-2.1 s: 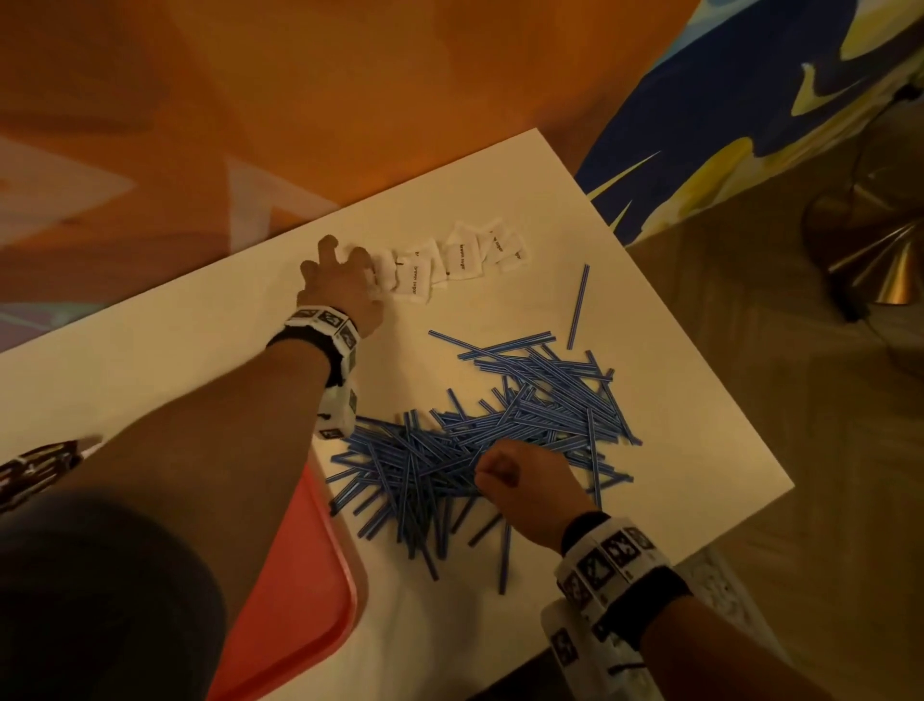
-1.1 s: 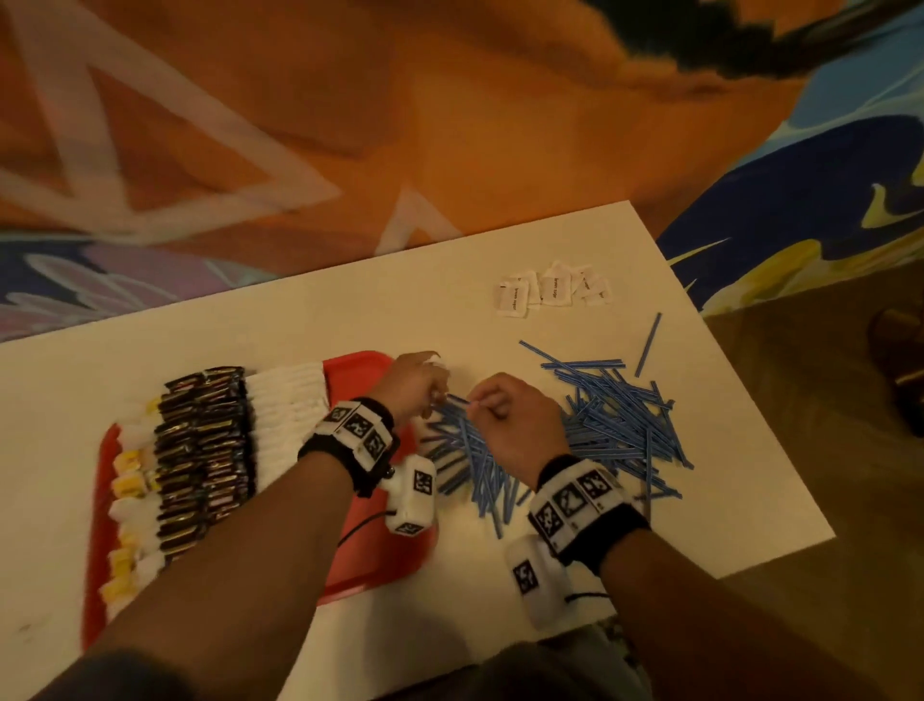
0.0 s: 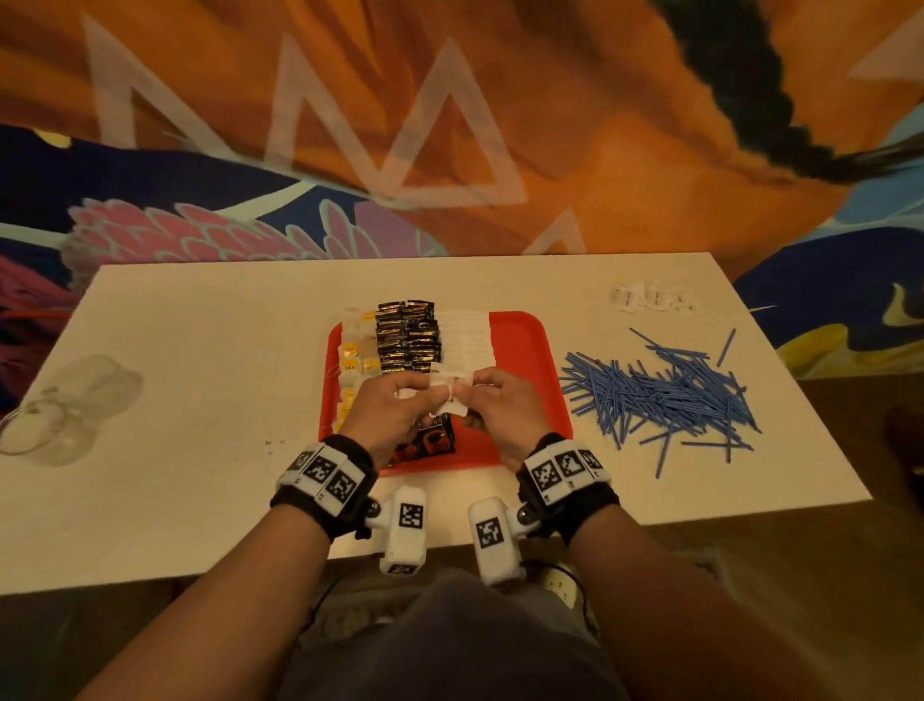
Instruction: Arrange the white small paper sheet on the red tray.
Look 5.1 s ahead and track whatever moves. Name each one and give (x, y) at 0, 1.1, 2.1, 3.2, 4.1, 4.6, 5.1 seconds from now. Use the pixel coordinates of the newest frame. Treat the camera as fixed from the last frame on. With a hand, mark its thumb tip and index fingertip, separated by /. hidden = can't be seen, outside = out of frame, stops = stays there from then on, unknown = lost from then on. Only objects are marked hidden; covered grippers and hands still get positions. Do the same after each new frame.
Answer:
bunch of white paper packets: (433, 393) hidden hidden (468, 398) hidden hidden hidden
white paper packet: (449, 396) (493, 405) (483, 400) hidden hidden hidden hidden
left hand: (444, 386)/(441, 385) (474, 383)/(478, 395) (385, 408)/(393, 423) (447, 339)/(480, 380) (466, 368)/(468, 376) (473, 385)/(471, 388) (474, 394)/(475, 396)
right hand: (455, 384)/(460, 384) (495, 409)/(496, 410) (492, 392)/(503, 385) (474, 395)/(482, 389) (480, 396)/(488, 390) (483, 399)/(495, 388) (489, 394)/(496, 387)

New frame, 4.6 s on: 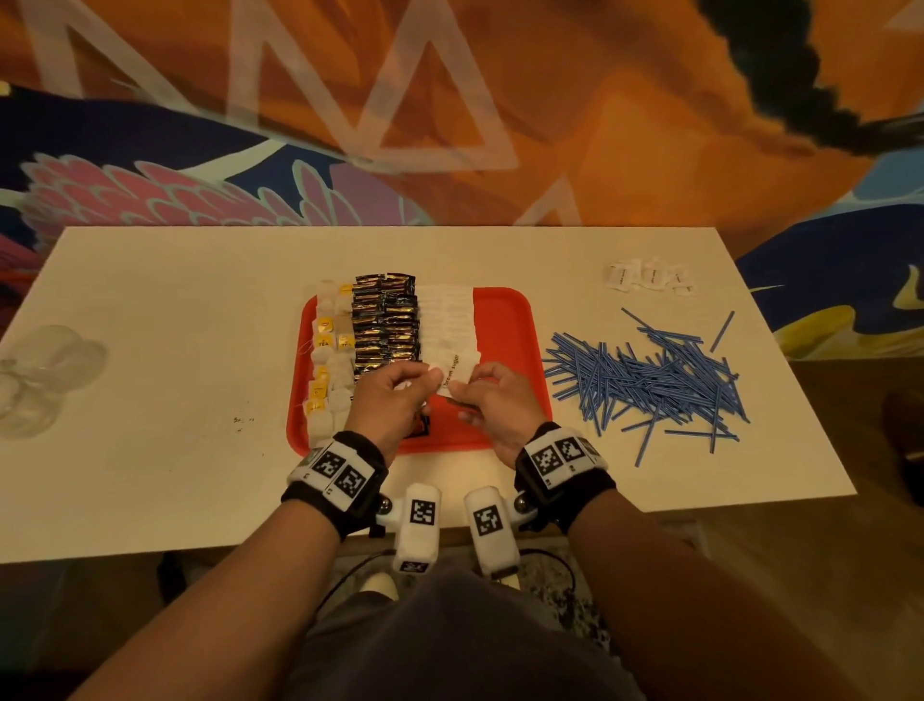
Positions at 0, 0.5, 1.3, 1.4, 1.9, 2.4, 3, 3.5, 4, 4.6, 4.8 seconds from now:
bunch of white paper packets: hidden hidden hidden hidden hidden hidden (417, 410) (442, 415) hidden hidden hidden
white paper packet: (453, 371) (450, 390) (453, 392) (452, 392) (438, 389) (438, 386) hidden hidden hidden hidden hidden
left hand: (438, 372)/(436, 374) (440, 381)/(441, 383) (384, 376)/(391, 387) (374, 383)/(382, 394) (342, 400)/(352, 418) (341, 405)/(351, 423) (401, 350)/(430, 384) (462, 378)/(469, 398) (461, 376)/(462, 388) (468, 404)/(471, 407) (468, 404)/(471, 406)
right hand: (449, 386)/(462, 375) (457, 380)/(464, 373) (462, 388)/(470, 385) (462, 389)/(470, 386) (444, 386)/(457, 389) (442, 384)/(438, 370) (421, 415)/(420, 394) (472, 379)/(468, 385) (472, 375)/(479, 376) (482, 378)/(478, 390) (498, 371)/(483, 385)

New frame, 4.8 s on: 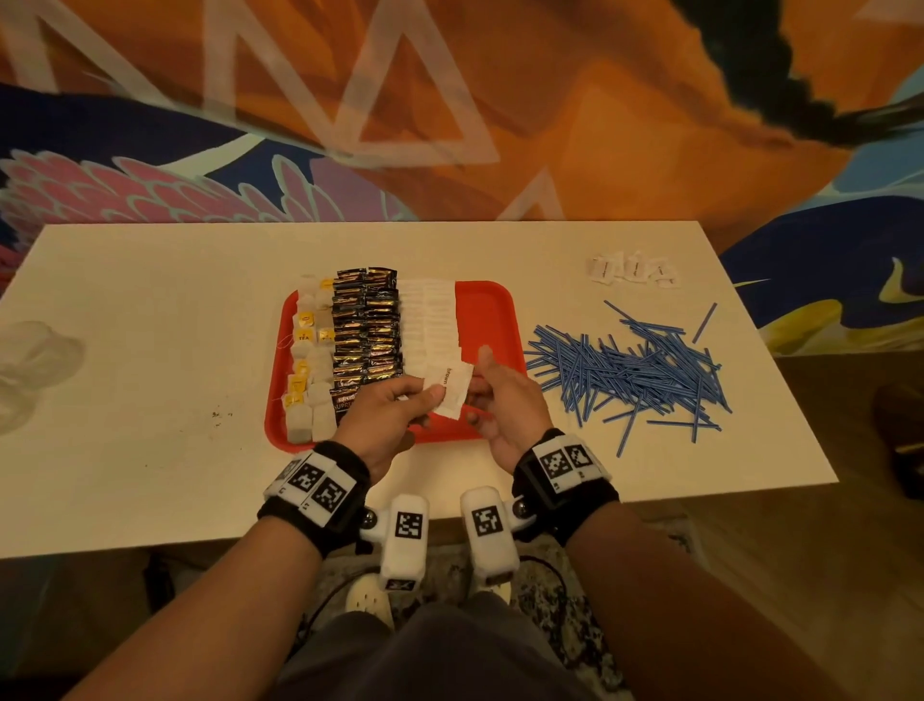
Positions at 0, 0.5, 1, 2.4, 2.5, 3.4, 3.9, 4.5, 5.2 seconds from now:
white paper packet: (449, 387) (441, 396) (437, 396) (420, 381) (421, 381) hidden hidden hidden hidden
left hand: (440, 390)/(443, 393) (428, 369)/(428, 385) (424, 367)/(431, 373) (331, 409)/(343, 416) (319, 406)/(340, 418) (410, 374)/(415, 380) (400, 370)/(398, 368) (398, 379)/(399, 375) (391, 375)/(395, 375)
right hand: (469, 357)/(456, 373) (451, 384)/(451, 392) (447, 385)/(446, 385) (438, 385)/(432, 378) (436, 386)/(429, 373) (415, 380)/(418, 373) (438, 352)/(437, 351) (420, 381)/(423, 377) (430, 400)/(433, 403)

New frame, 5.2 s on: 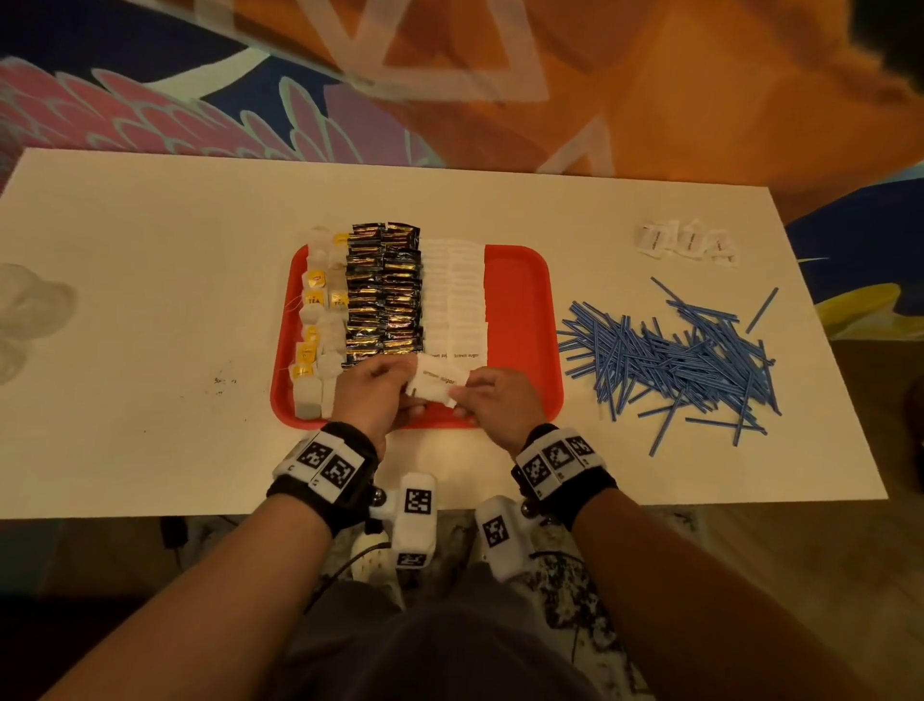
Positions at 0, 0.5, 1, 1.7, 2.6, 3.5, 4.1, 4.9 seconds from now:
white paper packet: (437, 380) (440, 364) (427, 361) (428, 363) hidden hidden hidden hidden
bunch of white paper packets: (667, 238) (667, 238) (667, 238) (667, 238) (698, 233) (665, 274) (553, 332) (370, 385)
white paper packet: hidden hidden hidden hidden hidden hidden (570, 304) (423, 360)
left hand: (412, 359)/(416, 359) (344, 383)/(349, 384) (321, 397)/(324, 395) (390, 368)/(395, 370) (659, 263)/(689, 235) (644, 287)/(659, 285) (562, 314)/(564, 314) (404, 355)/(406, 359)
right hand: (453, 389)/(457, 393) (454, 366)/(458, 371) (442, 361)/(433, 358) (504, 379)/(502, 376) (712, 342)/(705, 342) (696, 321)/(694, 320) (568, 313)/(575, 309) (439, 350)/(443, 340)

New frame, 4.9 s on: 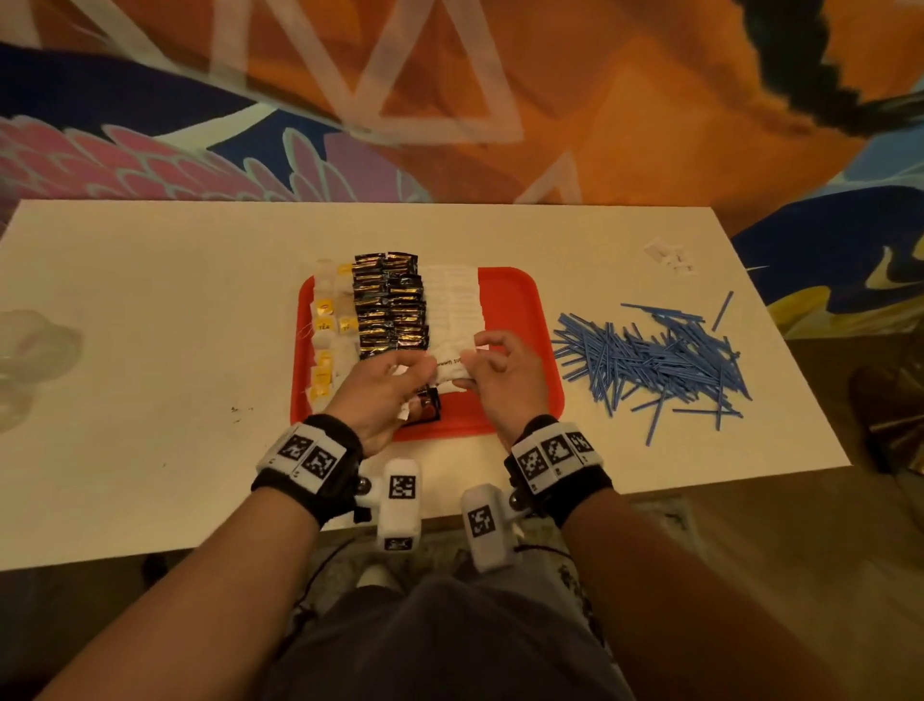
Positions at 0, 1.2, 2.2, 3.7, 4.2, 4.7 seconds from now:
bunch of white paper packets: (404, 390) hidden hidden (535, 412) (519, 439) (507, 413)
white paper packet: (450, 364) (484, 390) (470, 380) hidden hidden hidden
left hand: (433, 361)/(435, 365) (418, 375)/(427, 391) (366, 391)/(377, 407) (512, 373)/(527, 388) (522, 367)/(523, 389) (526, 376)/(525, 377)
right hand: (463, 355)/(468, 344) (487, 389)/(497, 383) (468, 378)/(464, 373) (534, 385)/(542, 387) (550, 359)/(561, 366) (544, 369)/(558, 358)

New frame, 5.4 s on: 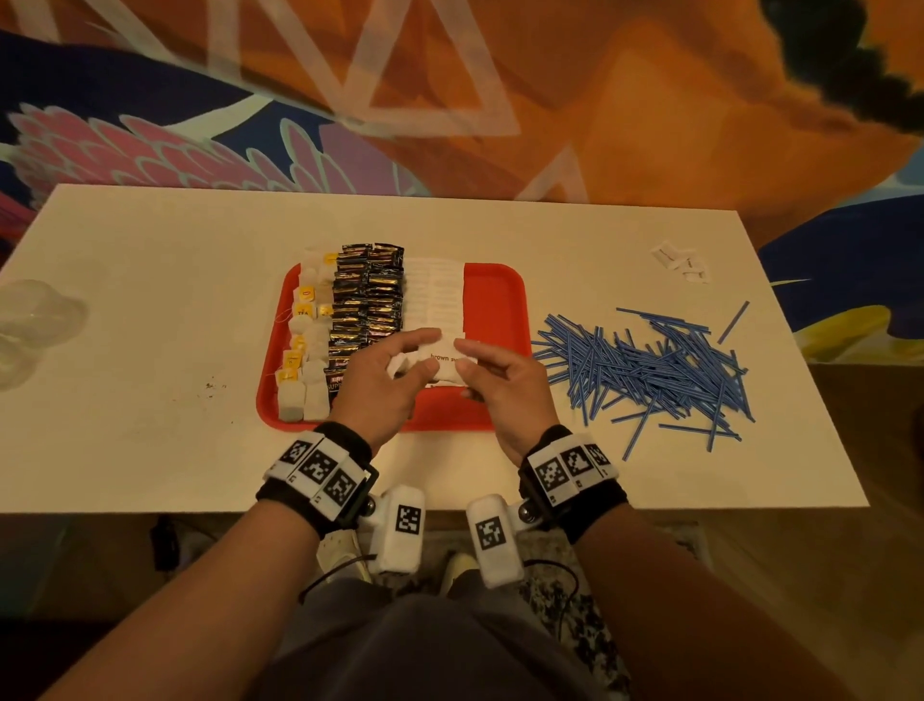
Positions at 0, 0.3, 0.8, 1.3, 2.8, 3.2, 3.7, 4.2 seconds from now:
bunch of white paper packets: (400, 366) (383, 373) (312, 392) (268, 398) hidden (399, 396) hidden hidden
white paper packet: (446, 363) (429, 368) (436, 376) (416, 379) (417, 378) hidden hidden hidden
left hand: (435, 360)/(441, 329) (420, 371)/(423, 337) (338, 389)/(345, 361) (297, 395)/(301, 371) (395, 369)/(402, 360) (396, 365)/(420, 362) (425, 335)/(443, 352) (443, 336)/(442, 326)
right hand: (456, 363)/(458, 337) (442, 372)/(451, 365) (446, 380)/(452, 375) (425, 376)/(439, 377) (453, 395)/(447, 388) (410, 378)/(412, 379) (448, 355)/(464, 330) (477, 348)/(475, 310)

